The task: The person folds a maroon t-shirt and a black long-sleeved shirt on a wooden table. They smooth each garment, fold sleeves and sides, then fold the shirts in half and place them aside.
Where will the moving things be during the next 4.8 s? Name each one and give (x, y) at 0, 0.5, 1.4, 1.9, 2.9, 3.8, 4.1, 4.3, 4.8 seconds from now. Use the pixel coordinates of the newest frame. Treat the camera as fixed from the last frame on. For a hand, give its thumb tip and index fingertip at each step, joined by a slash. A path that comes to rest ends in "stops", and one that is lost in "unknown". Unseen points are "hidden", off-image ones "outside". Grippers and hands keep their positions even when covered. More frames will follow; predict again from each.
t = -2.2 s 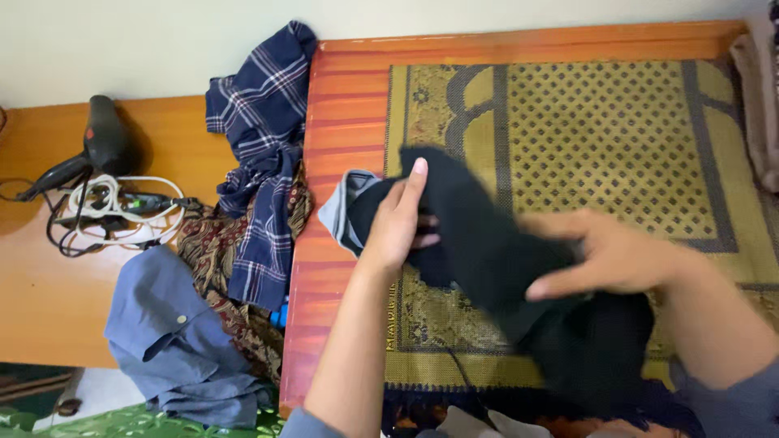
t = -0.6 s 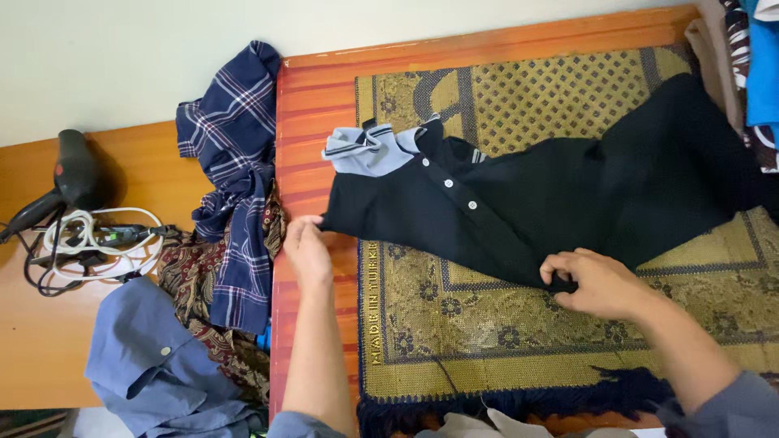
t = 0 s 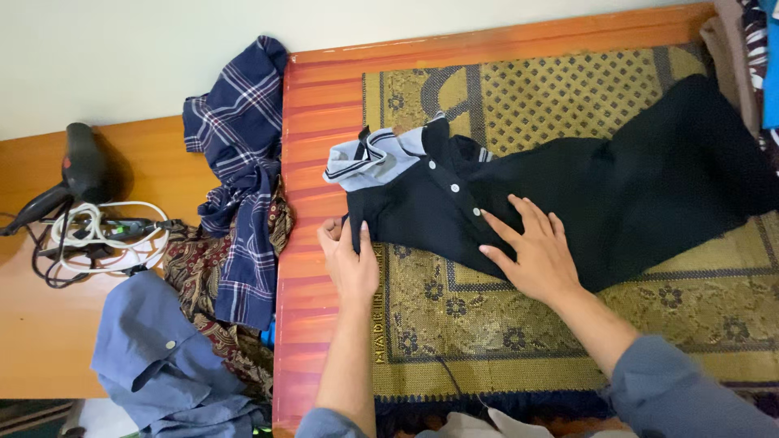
black polo shirt with grey collar: (554, 201) (539, 212) (528, 227) (525, 228) (470, 155) (463, 168) (468, 174) (475, 173) (480, 175)
left hand: (362, 224)/(353, 214) (321, 232)/(297, 215) (405, 233)/(378, 201) (370, 225)/(349, 227) (270, 145)/(259, 122) (268, 190)/(269, 159) (279, 204)/(259, 186) (315, 206)/(297, 220) (314, 218)/(287, 159)
right hand: (484, 249)/(484, 214) (480, 335)/(461, 323) (522, 217)/(528, 177) (539, 189)/(540, 154) (614, 133)/(610, 100) (600, 162)/(604, 152) (599, 184)/(598, 165) (604, 182)/(613, 166) (602, 187)/(597, 173)

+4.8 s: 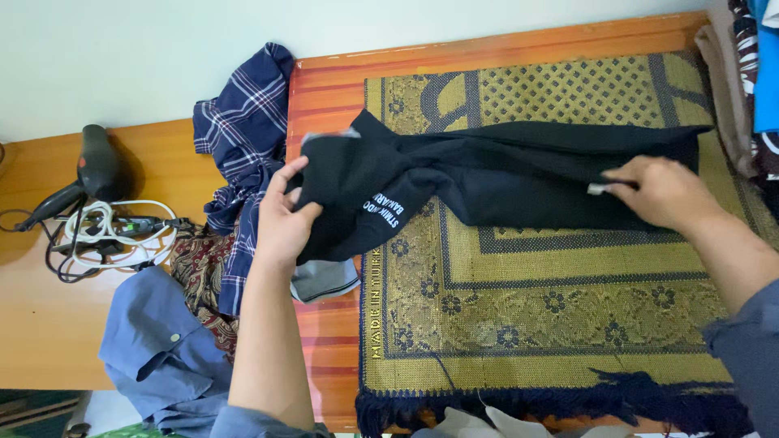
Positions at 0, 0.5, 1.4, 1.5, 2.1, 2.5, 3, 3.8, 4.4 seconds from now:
black polo shirt with grey collar: (487, 173) (490, 175) (461, 208) (461, 208) (482, 258) (487, 268) (498, 274) (499, 263) (493, 252)
left hand: (322, 210)/(298, 152) (327, 200)/(318, 151) (427, 273)/(410, 236) (422, 263)/(413, 243) (451, 336)/(443, 297) (436, 370)/(461, 328) (488, 358)/(471, 340) (416, 234)/(387, 193) (397, 226)/(358, 195)
right hand: (613, 188)/(608, 174) (607, 191)/(603, 183) (630, 144)/(629, 142) (640, 142)/(637, 139) (603, 233)/(597, 224) (579, 210)/(589, 174) (583, 170)/(609, 118) (597, 260)/(611, 219) (601, 232)/(622, 196)

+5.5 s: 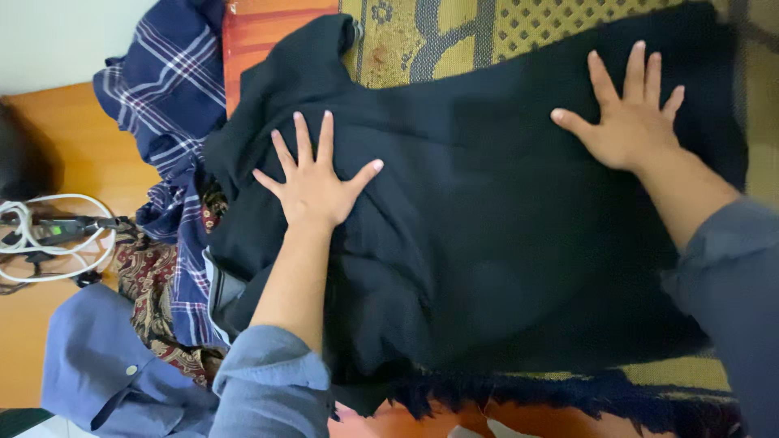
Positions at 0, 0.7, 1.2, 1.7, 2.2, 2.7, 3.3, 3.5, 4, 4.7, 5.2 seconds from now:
black polo shirt with grey collar: (475, 213) (470, 186) (473, 193) (468, 198) (467, 198) (469, 197) (474, 215) (473, 212) (475, 208) (462, 209) (453, 203)
left hand: (380, 168)/(326, 114) (404, 183)/(365, 146) (377, 245)/(319, 207) (329, 295)/(246, 292) (333, 326)/(269, 296) (340, 320)/(305, 304) (330, 416)/(294, 365) (330, 374)/(270, 310) (389, 270)/(346, 206) (360, 225)/(321, 175) (403, 238)/(362, 193)
right hand: (555, 120)/(595, 56) (540, 135)/(571, 87) (531, 211)/(552, 161) (548, 230)/(567, 183) (549, 229)/(567, 180) (551, 228)/(569, 180) (551, 229)/(569, 181) (552, 229)/(571, 180) (556, 232)/(574, 183) (553, 233)/(572, 183) (679, 233)/(747, 212)

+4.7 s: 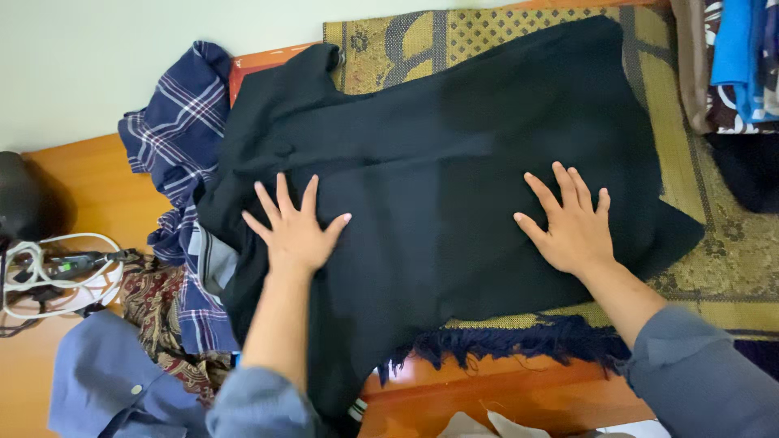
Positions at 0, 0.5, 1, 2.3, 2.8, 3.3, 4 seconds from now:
black polo shirt with grey collar: (438, 201) (431, 197) (441, 194) (440, 199) (442, 199) (444, 190) (447, 224)
left hand: (350, 219)/(314, 176) (388, 227)/(351, 190) (386, 226)/(350, 190) (398, 326)/(410, 312) (422, 331)/(411, 304) (436, 309)/(424, 303) (413, 395)/(419, 361)
right hand: (518, 218)/(530, 175) (625, 214)/(675, 192) (675, 239)/(683, 232) (676, 248)/(689, 244) (674, 241)/(691, 244) (701, 210)/(690, 219) (671, 278)/(685, 271)

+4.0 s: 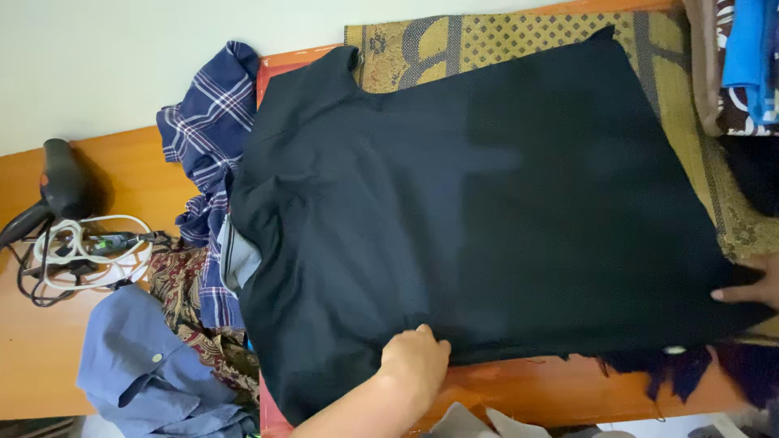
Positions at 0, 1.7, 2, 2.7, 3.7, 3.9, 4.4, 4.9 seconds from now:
black polo shirt with grey collar: (463, 219) (466, 230) (483, 212) (476, 184) (448, 201) (449, 197) (453, 196) (457, 197)
left hand: (423, 383)/(430, 350) (305, 128)/(258, 101) (290, 93)/(268, 83) (386, 121)/(354, 82) (295, 240)/(272, 222) (241, 236)/(213, 226) (238, 232)/(213, 237) (255, 252)/(251, 253)
right hand: (692, 284)/(707, 278) (604, 92)/(607, 45) unknown

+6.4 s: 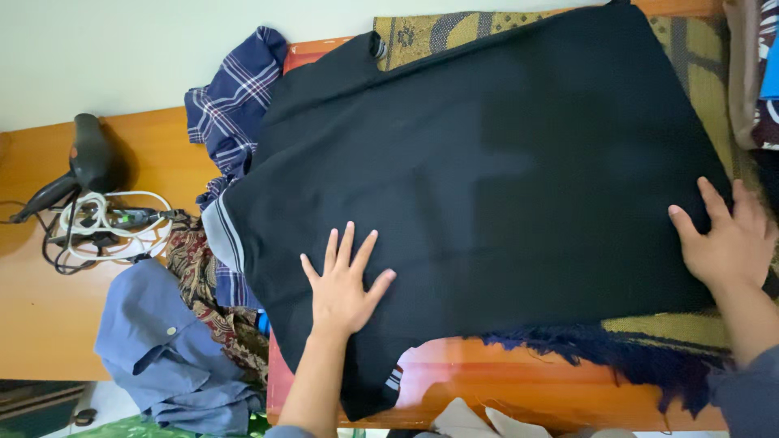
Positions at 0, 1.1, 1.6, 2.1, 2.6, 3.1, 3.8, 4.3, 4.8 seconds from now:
black polo shirt with grey collar: (475, 195) (477, 180) (470, 163) (467, 158) (470, 159) (466, 171) (472, 172) (471, 173) (470, 165)
left hand: (393, 270)/(372, 227) (344, 356)/(341, 340) (271, 264)/(284, 255) (293, 278)/(292, 253) (276, 273)/(280, 248) (335, 239)/(308, 204) (421, 247)/(396, 199) (349, 255)/(348, 240) (399, 222)/(385, 187)
right hand: (675, 213)/(707, 185) (607, 292)/(610, 280) (682, 240)/(671, 227) (684, 199)/(697, 199) (707, 146)/(720, 161) (587, 185)/(612, 146) (556, 201)/(559, 165) (637, 199)/(643, 193) (517, 191)/(523, 151)

